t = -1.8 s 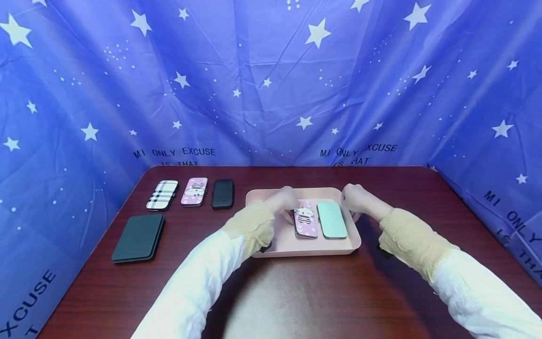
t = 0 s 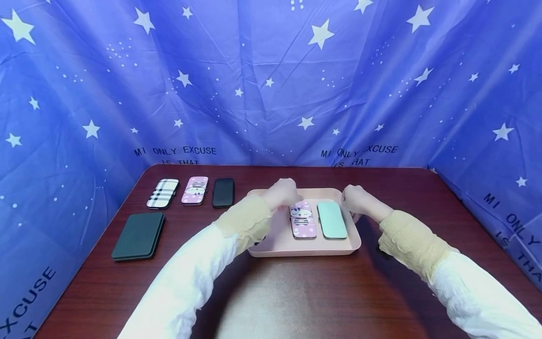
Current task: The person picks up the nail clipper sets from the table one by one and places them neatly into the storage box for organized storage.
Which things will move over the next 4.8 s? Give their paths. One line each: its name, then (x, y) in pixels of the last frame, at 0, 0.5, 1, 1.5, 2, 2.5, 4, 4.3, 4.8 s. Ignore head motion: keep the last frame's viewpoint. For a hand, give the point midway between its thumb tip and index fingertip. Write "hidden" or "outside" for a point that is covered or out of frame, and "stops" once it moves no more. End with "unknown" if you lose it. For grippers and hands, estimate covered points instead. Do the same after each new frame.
left hand: (305, 197) (306, 184) (304, 176) (287, 171) (258, 173) (221, 184) (161, 203) (155, 211) (151, 217)

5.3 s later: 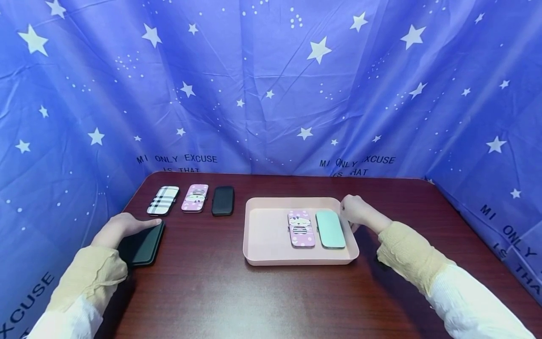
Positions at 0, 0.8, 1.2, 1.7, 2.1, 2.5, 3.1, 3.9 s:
large dark green nail clipper case: (141, 243) (141, 241) (139, 240) (139, 240) (145, 237) (150, 229) (159, 219) (187, 209)
left hand: (148, 221) (141, 219) (140, 223) (140, 224) (145, 223) (151, 216) (162, 205) (185, 193)

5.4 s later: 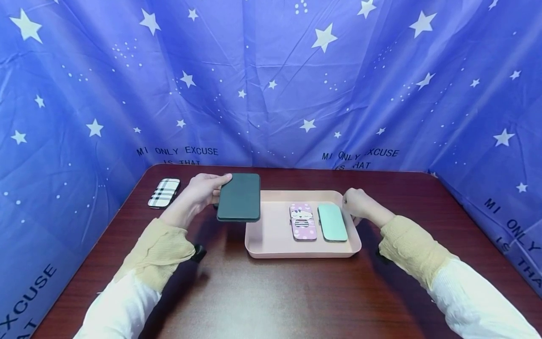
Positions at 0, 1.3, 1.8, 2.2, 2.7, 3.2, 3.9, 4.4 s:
large dark green nail clipper case: (240, 197) (268, 209) (272, 215) (272, 216) (272, 218) stops
left hand: (238, 180) (264, 190) (271, 198) (271, 199) (273, 200) (279, 204) stops

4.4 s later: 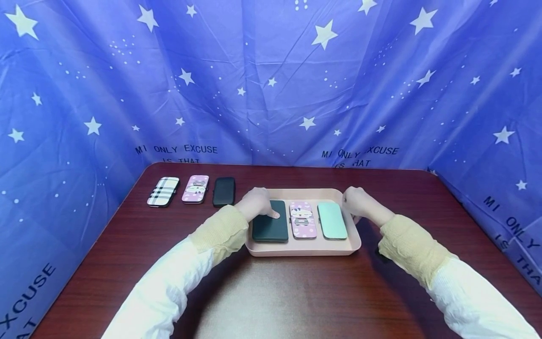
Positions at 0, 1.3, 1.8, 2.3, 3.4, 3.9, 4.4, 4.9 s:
left hand: (279, 205) (274, 195) (269, 166) (261, 154) (248, 163) (234, 171) (230, 181) (232, 182)

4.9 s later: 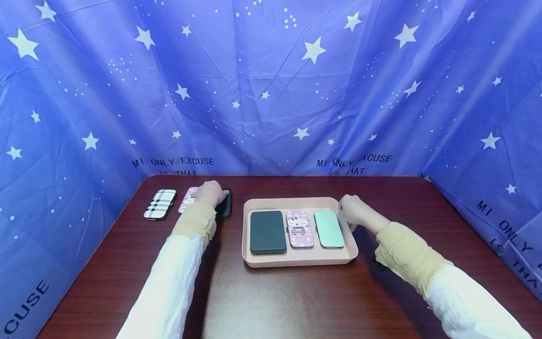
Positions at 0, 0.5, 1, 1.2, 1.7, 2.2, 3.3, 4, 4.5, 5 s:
small black nail clipper case: (224, 205) (223, 205) (223, 203) (222, 202) (223, 202) (223, 200) (223, 188) (230, 183) (237, 183) (253, 187)
left hand: (229, 192) (229, 192) (228, 190) (226, 189) (223, 191) (221, 190) (223, 178) (234, 173) (242, 172) (258, 175)

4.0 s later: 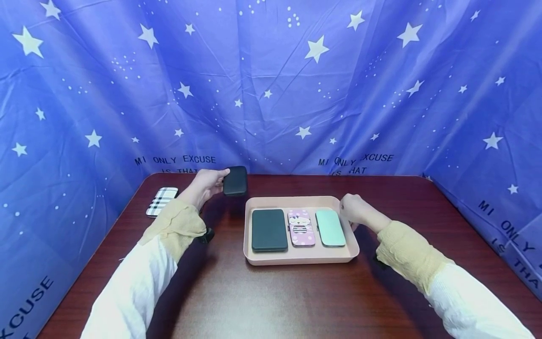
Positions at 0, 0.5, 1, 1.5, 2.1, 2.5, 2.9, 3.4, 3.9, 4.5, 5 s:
small black nail clipper case: (235, 181) (243, 180) (258, 184) (276, 189) (299, 194) (309, 197) (311, 200) (319, 208) (326, 214) (332, 223) (334, 224)
left hand: (236, 172) (245, 170) (260, 173) (278, 177) (300, 180) (310, 184) (312, 187) (318, 195) (327, 202) (334, 208) (334, 210)

